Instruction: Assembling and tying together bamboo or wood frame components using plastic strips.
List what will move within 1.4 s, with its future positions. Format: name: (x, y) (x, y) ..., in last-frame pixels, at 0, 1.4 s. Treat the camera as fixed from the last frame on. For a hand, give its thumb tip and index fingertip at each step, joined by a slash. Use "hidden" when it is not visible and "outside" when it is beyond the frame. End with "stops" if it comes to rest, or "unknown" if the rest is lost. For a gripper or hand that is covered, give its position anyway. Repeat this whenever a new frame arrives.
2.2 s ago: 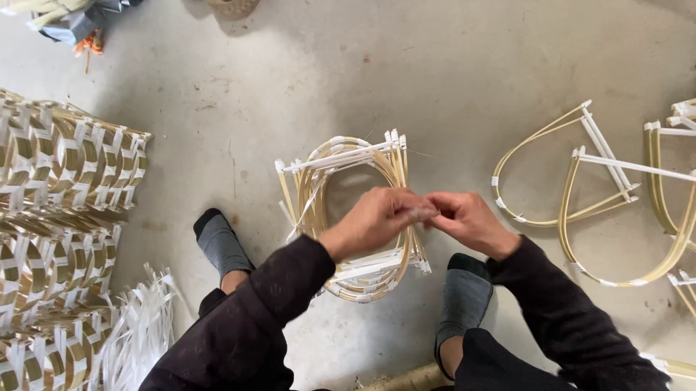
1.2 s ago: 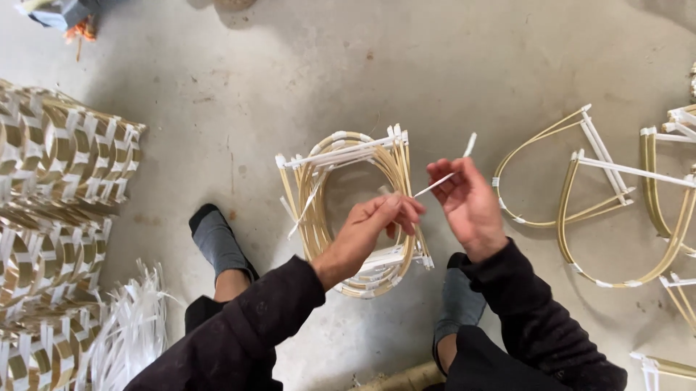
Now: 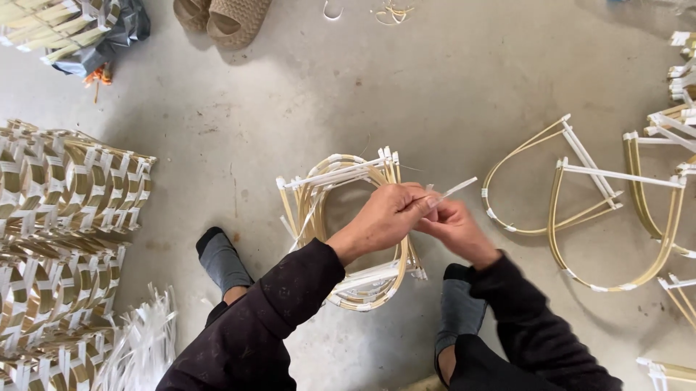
white plastic tying strip: (440, 197) (412, 212)
left hand: (432, 202)/(430, 218) (404, 215)/(402, 212)

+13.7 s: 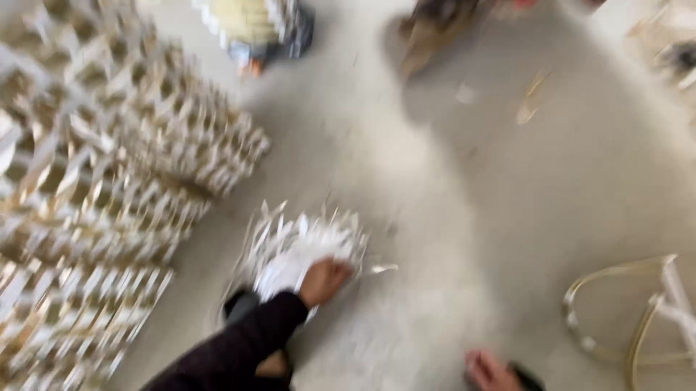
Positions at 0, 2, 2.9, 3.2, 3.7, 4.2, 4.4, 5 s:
long white plastic strips: hidden (590, 255) (450, 352) (474, 323) (435, 302) (436, 294) stops
arched bamboo frame with white crossbar: (666, 331) (666, 331) (666, 331) outside (442, 319) (436, 299) (434, 299) (427, 296)
arched bamboo frame with white crossbar: (622, 310) (622, 310) (622, 310) (622, 310) (622, 310) (622, 310) (622, 310) (597, 307)
left hand: (348, 274)/(346, 274) (327, 286)/(334, 251) (387, 303)/(383, 302) (408, 279)/(408, 283) (387, 280)/(386, 288) (385, 289)/(393, 267) (386, 301)/(391, 269) (447, 273)/(440, 236)

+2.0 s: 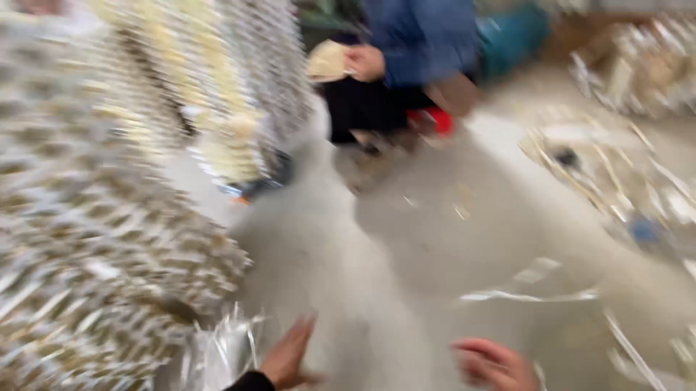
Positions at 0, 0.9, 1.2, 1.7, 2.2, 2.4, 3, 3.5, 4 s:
long white plastic strips: (527, 295) outside (453, 384) (415, 371) (415, 361) stops
arched bamboo frame with white crossbar: (596, 347) (596, 347) outside (419, 379) (413, 364) (413, 367) (411, 359) stops
arched bamboo frame with white crossbar: (584, 366) (584, 366) (584, 366) (584, 366) (584, 366) (584, 366) (538, 333) (449, 369) (434, 379)
left hand: (309, 372)/(312, 333) (369, 379)/(366, 379) (384, 347)/(385, 352) (365, 353)/(366, 364) (364, 362)/(368, 338) (368, 378)/(368, 344) (412, 328)/(401, 297) (404, 334)/(399, 334) (391, 359)/(396, 357)
right hand: (475, 355)/(470, 347) outside outside outside outside/(466, 375) outside/(550, 382) (556, 377)/(554, 368) (507, 376)/(493, 381) (481, 373)/(476, 382)

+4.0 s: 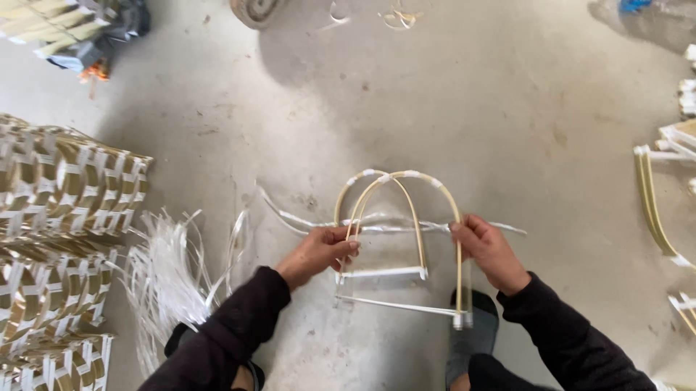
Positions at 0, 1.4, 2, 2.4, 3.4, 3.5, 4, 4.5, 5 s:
arched bamboo frame with white crossbar: (405, 248) (375, 225) stops
arched bamboo frame with white crossbar: (668, 206) (656, 184) (616, 202) (406, 258) (376, 227) stops
arched bamboo frame with white crossbar: hidden hidden hidden hidden hidden hidden outside (611, 242) (403, 226)
arched bamboo frame with white crossbar: hidden hidden hidden hidden hidden hidden hidden (628, 261) (572, 227)
left hand: (354, 245)/(361, 235) (329, 241)/(322, 209) (327, 223)/(312, 205) (338, 199)/(365, 205) (310, 238)/(302, 221) (298, 233)/(286, 221) (294, 222)/(283, 207) (319, 238)/(309, 222) (341, 230)/(346, 212)
right hand: (454, 227)/(449, 234) (661, 214)/(661, 210) (641, 250)/(632, 232) (484, 274)/(478, 275) (554, 233)/(584, 202) (645, 254)/outside outside (659, 249)/(649, 227) (450, 205)/(435, 201)

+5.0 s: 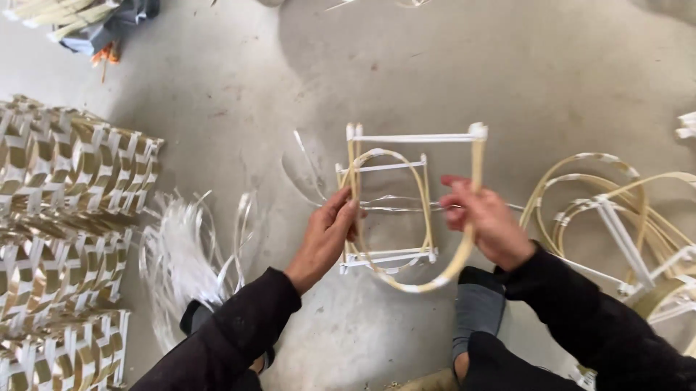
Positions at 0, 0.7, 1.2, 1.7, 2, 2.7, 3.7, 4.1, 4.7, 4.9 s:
arched bamboo frame with white crossbar: (416, 204) (380, 199) stops
arched bamboo frame with white crossbar: (652, 234) (652, 234) (652, 234) (661, 155) (508, 139) (385, 204) (380, 209) (350, 211) (353, 200) (360, 180)
arched bamboo frame with white crossbar: (587, 223) (587, 223) (587, 223) (587, 223) (587, 223) (537, 177) (496, 128) stops
left hand: (353, 206)/(359, 190) (349, 220)/(351, 207) (334, 220)/(324, 203) (339, 231)/(333, 210) (332, 214)/(334, 208) (340, 226)/(333, 194) (327, 224)/(322, 188) (295, 218)/(289, 181) (294, 234)/(285, 197) (305, 226)/(296, 191)
right hand: (463, 187)/(448, 183) (420, 204)/(436, 174) (614, 243)/(654, 220) (640, 195)/(644, 185) (520, 214)/(514, 212) (481, 170)/(506, 145) (432, 193)/(426, 185) (415, 190)/(405, 183) (415, 179)/(406, 164) (422, 166)/(410, 153)

